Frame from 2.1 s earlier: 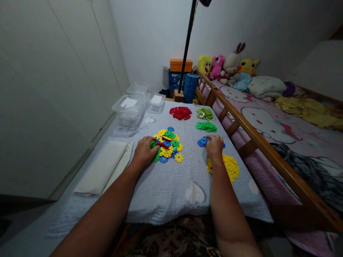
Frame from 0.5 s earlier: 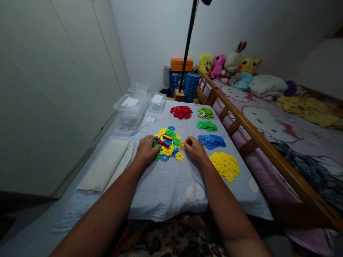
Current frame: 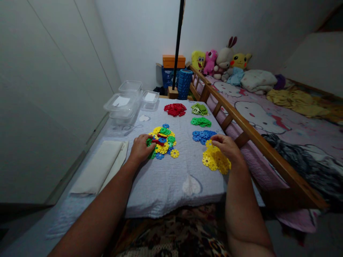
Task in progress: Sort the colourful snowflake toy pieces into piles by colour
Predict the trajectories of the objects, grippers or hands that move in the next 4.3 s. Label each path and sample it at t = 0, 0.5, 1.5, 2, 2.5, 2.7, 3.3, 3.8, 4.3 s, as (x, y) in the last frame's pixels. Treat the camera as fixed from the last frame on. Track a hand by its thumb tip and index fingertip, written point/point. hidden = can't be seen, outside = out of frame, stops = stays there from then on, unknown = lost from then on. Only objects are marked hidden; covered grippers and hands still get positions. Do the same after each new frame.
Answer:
yellow snowflake piece: (209, 143) (223, 151) hidden hidden hidden hidden hidden hidden hidden
yellow snowflake piece: (175, 153) (175, 153) (175, 151) (190, 137) (213, 148) (218, 151) hidden hidden hidden
right hand: (212, 142)/(210, 141) (226, 152)/(223, 152) (176, 153)/(176, 151) (192, 137)/(192, 137) (215, 146)/(215, 147) (222, 151)/(221, 152) (222, 151)/(219, 152) (211, 151)/(208, 153) (186, 147)/(182, 146)

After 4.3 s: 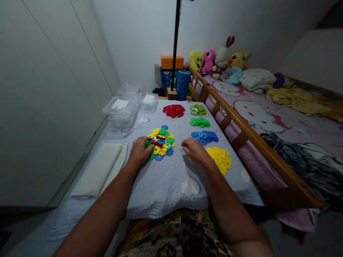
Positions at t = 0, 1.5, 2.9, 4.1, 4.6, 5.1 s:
green snowflake piece: hidden hidden (163, 131) (197, 117) (199, 122) hidden
left hand: (152, 145)/(152, 141) (160, 147)/(156, 138) stops
right hand: (184, 148)/(181, 147) (200, 119)/(199, 118) (164, 130)/(163, 129) (198, 118)/(199, 118) (201, 120)/(200, 119) (173, 129)/(172, 128)

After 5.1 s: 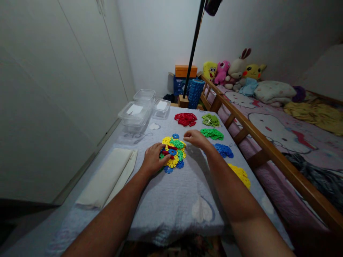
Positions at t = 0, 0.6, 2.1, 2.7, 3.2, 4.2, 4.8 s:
green snowflake piece: hidden hidden hidden (178, 143) (178, 143) (217, 130) (215, 132)

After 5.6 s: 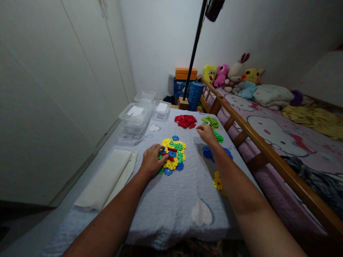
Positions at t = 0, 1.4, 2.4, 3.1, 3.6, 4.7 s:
green snowflake piece: (178, 147) (208, 129) (216, 134) hidden hidden hidden
yellow snowflake piece: hidden hidden hidden hidden (180, 149) (231, 159)
left hand: (167, 155)/(165, 149) (170, 160)/(167, 149) (170, 160)/(167, 149) (172, 172)/(166, 148) (171, 170)/(166, 148) (168, 154)/(165, 146)
right hand: (199, 130)/(195, 130) (210, 130)/(210, 129) (219, 131)/(217, 131) (180, 147)/(178, 142) (180, 148)/(177, 147) (235, 158)/(234, 157)

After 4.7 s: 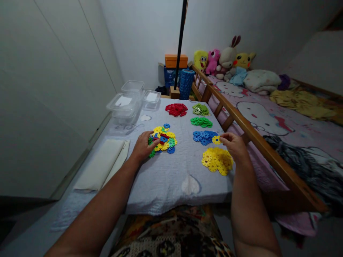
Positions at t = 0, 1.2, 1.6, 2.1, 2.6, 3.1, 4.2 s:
yellow snowflake piece: hidden (172, 135) (172, 135) (171, 134) (175, 137) (208, 147) hidden
right hand: (219, 139)/(219, 138) (207, 143)/(204, 144) (176, 137)/(171, 133) (172, 138)/(171, 130) (178, 135)/(177, 135) (209, 147)/(209, 147) (200, 147)/(199, 146)

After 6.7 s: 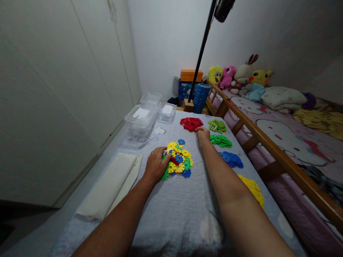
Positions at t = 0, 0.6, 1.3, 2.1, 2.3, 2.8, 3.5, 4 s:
blue snowflake piece: (181, 142) (181, 141) (202, 143) (218, 155) (218, 155) hidden hidden hidden
blue snowflake piece: (179, 159) (179, 159) (179, 159) (179, 159) (179, 159) (179, 159) (184, 157) (233, 151)
left hand: (170, 153)/(168, 149) (170, 155)/(168, 149) (170, 154)/(168, 149) (172, 161)/(167, 151) (172, 163)/(167, 152) (171, 168)/(166, 153) (170, 173)/(169, 155) (172, 170)/(170, 154)
right hand: (196, 131)/(194, 130) (181, 144)/(181, 139) (202, 142)/(202, 141) (223, 155)/(219, 155) (223, 155)/(219, 155) (182, 159)/(181, 155) (187, 157)/(184, 157) (237, 151)/(234, 149)

